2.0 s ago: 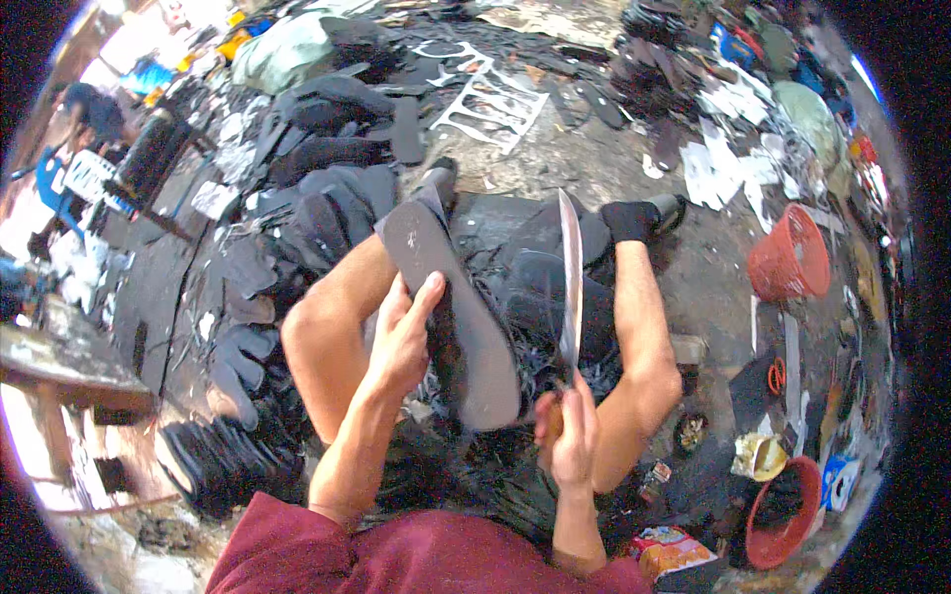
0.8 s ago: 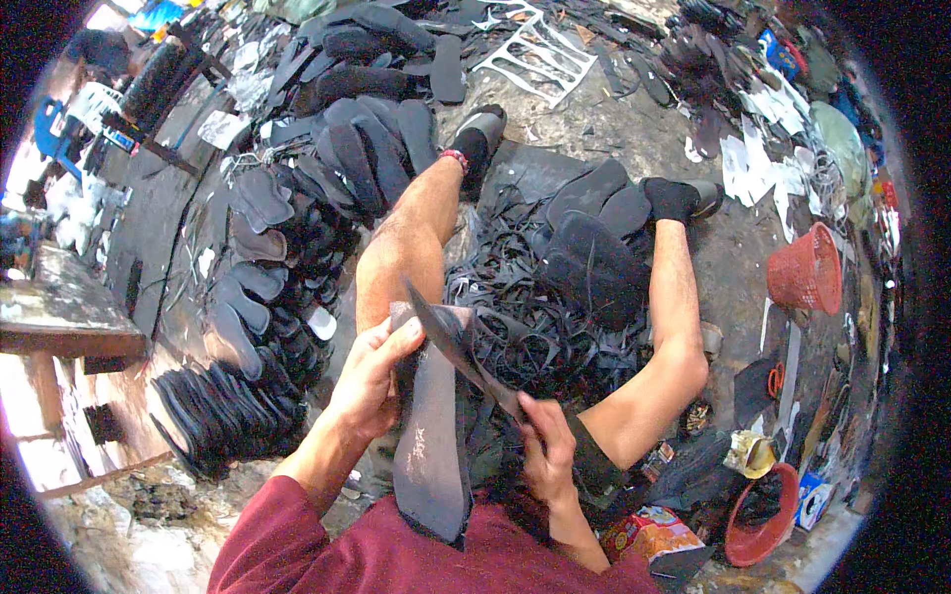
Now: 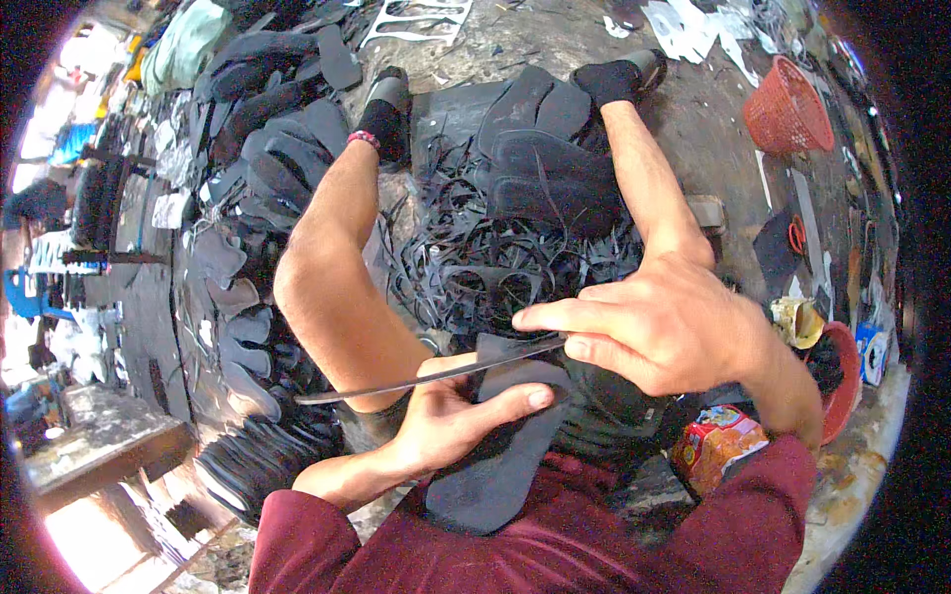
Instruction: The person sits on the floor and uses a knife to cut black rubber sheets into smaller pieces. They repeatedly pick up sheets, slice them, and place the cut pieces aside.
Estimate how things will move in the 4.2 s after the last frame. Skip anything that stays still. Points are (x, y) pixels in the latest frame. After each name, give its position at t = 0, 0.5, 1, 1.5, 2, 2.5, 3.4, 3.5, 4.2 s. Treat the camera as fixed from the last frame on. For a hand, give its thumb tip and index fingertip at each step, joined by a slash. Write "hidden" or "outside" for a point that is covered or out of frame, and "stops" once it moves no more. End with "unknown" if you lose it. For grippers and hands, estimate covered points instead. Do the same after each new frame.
long curved knife: (461, 371) (539, 162) (496, 294) (386, 189) (439, 165) (494, 392) (415, 267) (434, 251) (519, 293)
black rubber sole: (498, 438) (448, 170) (404, 242) (403, 249) (420, 315) (386, 400) (437, 388) (432, 384) (418, 256)
left hand: (541, 398)/(540, 370) (480, 226)/(466, 198) (443, 306)/(430, 270) (447, 324)/(429, 282) (426, 334)/(404, 285) (337, 322)/(362, 302) (366, 346)/(421, 332) (357, 351)/(407, 318) (478, 309)/(455, 263)
right hand: (583, 350)/(541, 312) (604, 313)/(608, 263) (589, 361)/(573, 332) (452, 260)/(447, 220) (463, 348)/(475, 240) (559, 426)/(548, 404) (483, 264)/(440, 246) (500, 265)/(458, 241) (609, 359)/(600, 326)

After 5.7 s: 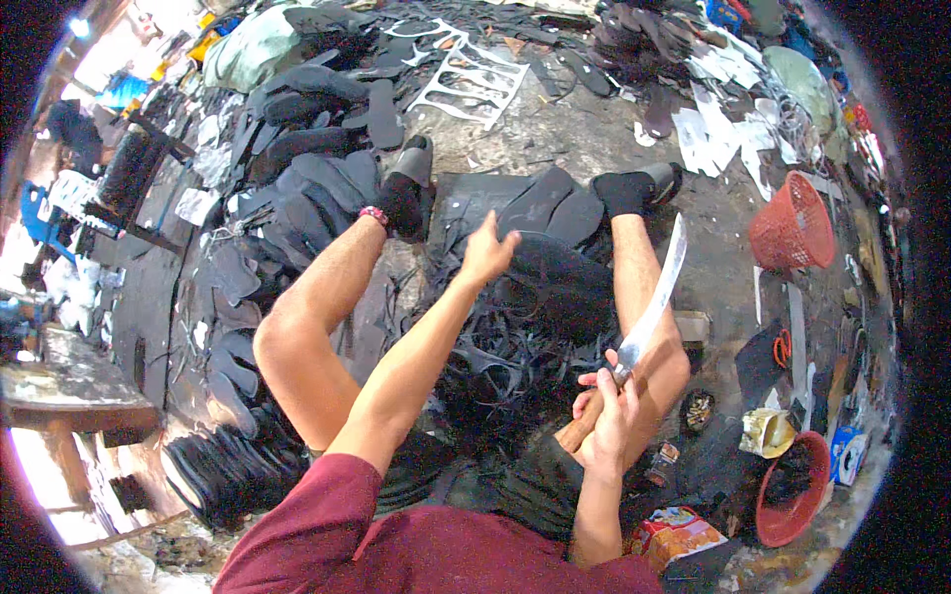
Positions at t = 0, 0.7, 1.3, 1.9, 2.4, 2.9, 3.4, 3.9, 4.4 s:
long curved knife: (642, 330) (673, 335) (691, 382) (520, 442) (456, 382) (438, 273) (385, 317) (398, 403) hidden
black rubber sole sheet: (556, 279) (496, 355) (497, 374) (421, 310) (439, 333) (439, 336) (381, 442) (393, 459) (440, 470)
left hand: (509, 236)/(484, 210) (515, 405)/(526, 386) (442, 366)/(459, 334) (372, 314)/(374, 300) (395, 343)/(397, 327) (412, 351)/(414, 333) (368, 376)/(389, 364) (407, 430)/(413, 411) (425, 458)/(446, 414)
right hand: (603, 370)/(613, 352) (615, 376)/(625, 373) (644, 428)/(654, 412) (567, 508)/(562, 488) (504, 450)/(500, 427) (457, 377)/(472, 337) (485, 456)/(500, 413) (489, 436)/(488, 380) (492, 420)/(468, 378)

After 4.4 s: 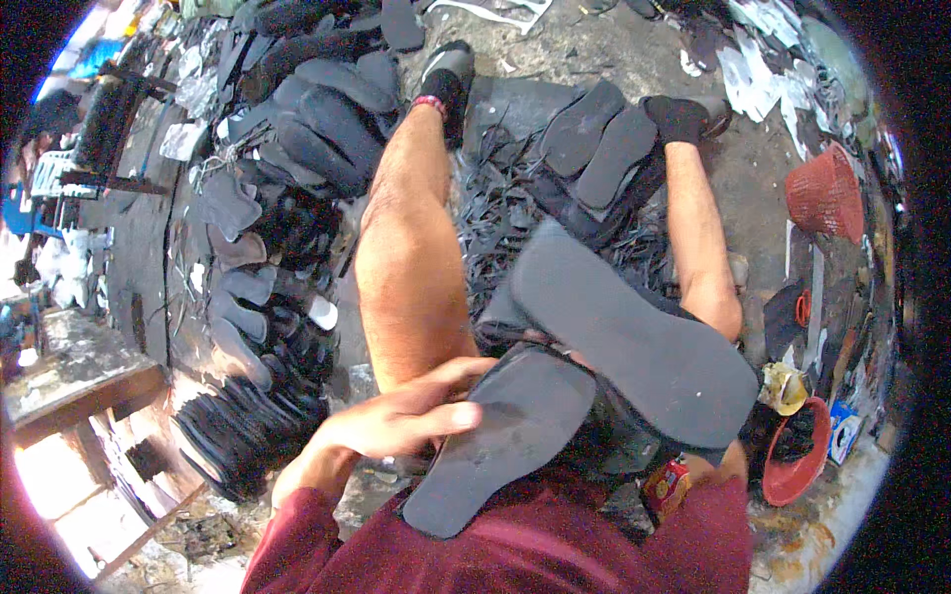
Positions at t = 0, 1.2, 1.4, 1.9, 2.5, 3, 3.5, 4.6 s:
long curved knife: hidden (606, 222) (601, 369) (507, 319) (488, 314) (368, 178) (489, 396) (531, 205)
black rubber sole sheet: (502, 435) (454, 250) (432, 254) (416, 269) (409, 279) (442, 311) (439, 430) (424, 275)
left hand: (484, 426)/(488, 363) (422, 289)/(451, 259) (441, 275)/(430, 244) (430, 300)/(422, 270) (422, 328)/(410, 293) (456, 351)/(427, 300) (399, 353)/(418, 332) (491, 321)/(453, 243)
right hand: (570, 372)/(520, 319) (535, 318)/(549, 281) (610, 380)/(600, 337) (571, 389)/(566, 358) (567, 370)/(554, 343) (468, 278)/(457, 233) (545, 420)/(541, 397) (606, 372)/(612, 313)

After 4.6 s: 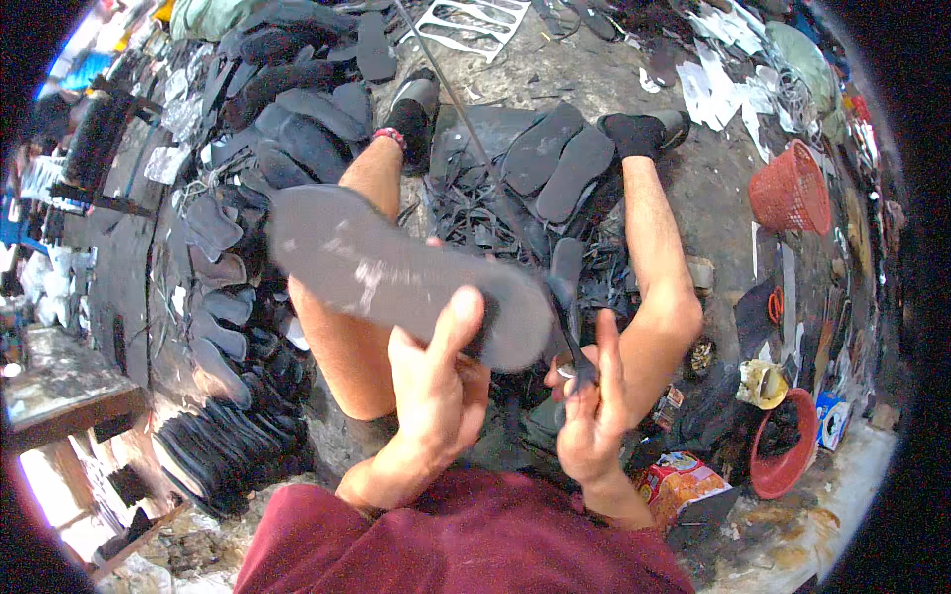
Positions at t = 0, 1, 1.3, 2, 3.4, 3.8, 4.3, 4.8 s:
long curved knife: (513, 223) (467, 335) (433, 283) hidden (614, 396) (535, 385) (406, 268) (480, 391)
black rubber sole sheet: (409, 279) (402, 328) (407, 335) (495, 304) hidden hidden hidden hidden
black rubber sole piece: (566, 282) (566, 282) (566, 282) hidden (454, 328) (436, 330) (452, 377) (427, 436)
left hand: (465, 320)/(438, 254) (434, 374)/(446, 364) (453, 393)/(451, 369) (463, 407)/(440, 351) (440, 348)/(426, 304) (439, 348)/(409, 305) (435, 361)/(425, 314) (408, 383)/(419, 359)
right hand: (579, 381)/(587, 325) (547, 404)/(544, 371) (510, 347)/(499, 315) (537, 297)/(574, 287) (619, 411)/(615, 384) (594, 436)/(586, 415) (497, 355)/(490, 316) (534, 424)/(529, 396)

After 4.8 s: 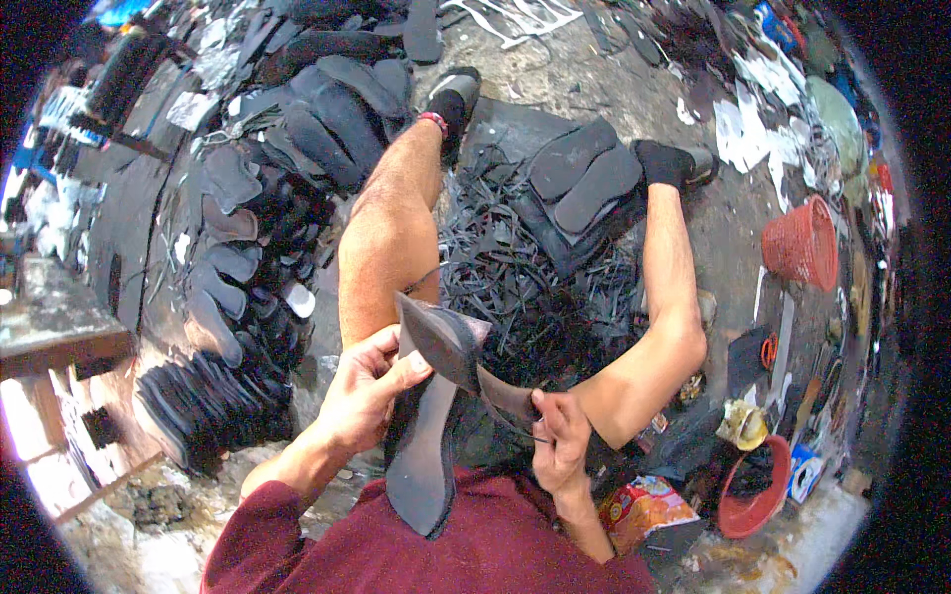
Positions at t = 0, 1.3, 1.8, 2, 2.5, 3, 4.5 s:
long curved knife: (483, 383) (579, 267) (492, 324) (465, 239) (438, 189) (490, 436) (631, 200)
black rubber sole piece: (428, 419) (518, 237) (474, 279) (467, 287) (458, 373) (415, 419) (431, 302)
left hand: (422, 362)/(435, 340) (551, 264)/(545, 239) (471, 339)/(475, 324) (482, 359)/(486, 318) (458, 387)/(445, 314) (389, 325)/(395, 313) (404, 293)/(402, 277)
right hand: (529, 424)/(530, 395) (602, 399)/(629, 358) (564, 411)/(561, 377) (525, 340)/(525, 297) (523, 309)/(513, 258) (545, 479)/(538, 460) (628, 297)/(608, 269)

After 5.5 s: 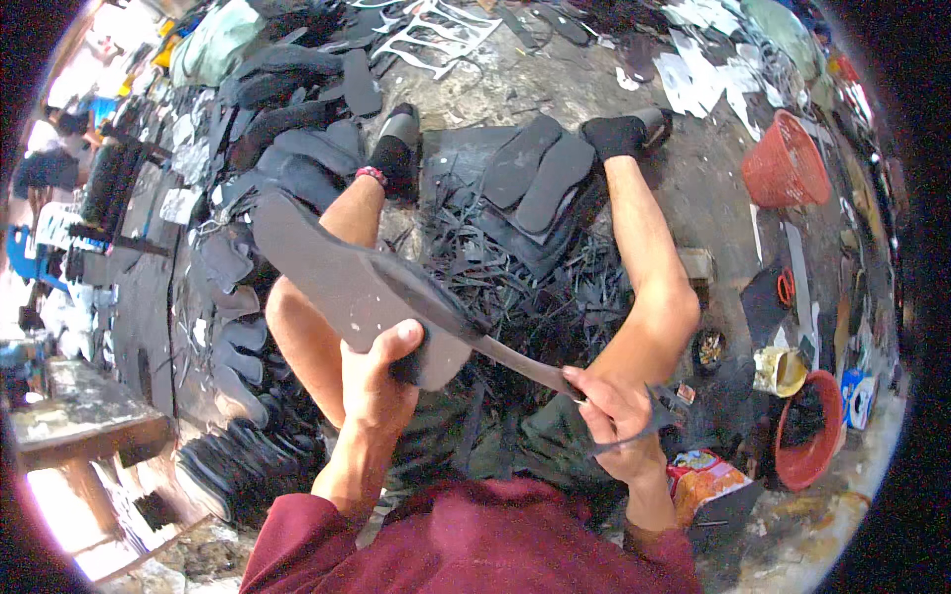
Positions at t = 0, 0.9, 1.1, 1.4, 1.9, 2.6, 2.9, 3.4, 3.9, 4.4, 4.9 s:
long curved knife: (505, 355) (400, 313) (354, 311) (562, 247) (588, 155) (615, 302) (639, 289) (681, 264) (541, 373) (441, 286) (408, 222)
black rubber sole piece: (361, 290) (362, 306) (395, 305) (452, 403) (330, 295) hidden hidden hidden hidden hidden hidden
black rubber sheet with two soles: (538, 172) (538, 172) (538, 172) (538, 172) (538, 172) (538, 172) (538, 172) (475, 122) (422, 236) (443, 268) (460, 265)
left hand: (409, 327)/(395, 290) (437, 380)/(406, 317) (463, 406)/(440, 343) (459, 359)/(452, 326) (387, 399)/(317, 338) (182, 372)/(164, 366) (500, 149)/(474, 120) (460, 136)/(454, 130) (388, 270)/(373, 257) (419, 317)/(382, 284) (437, 331)/(398, 291)
right hand: (582, 405)/(571, 374) (519, 366)/(498, 327) (491, 357)/(471, 315) (515, 340)/(503, 303) (516, 221)/(521, 212) (687, 319)/(665, 286) (705, 332)/(693, 288) (670, 347)/(673, 322) (592, 439)/(586, 416) (531, 374)/(523, 350) (488, 309)/(474, 308)

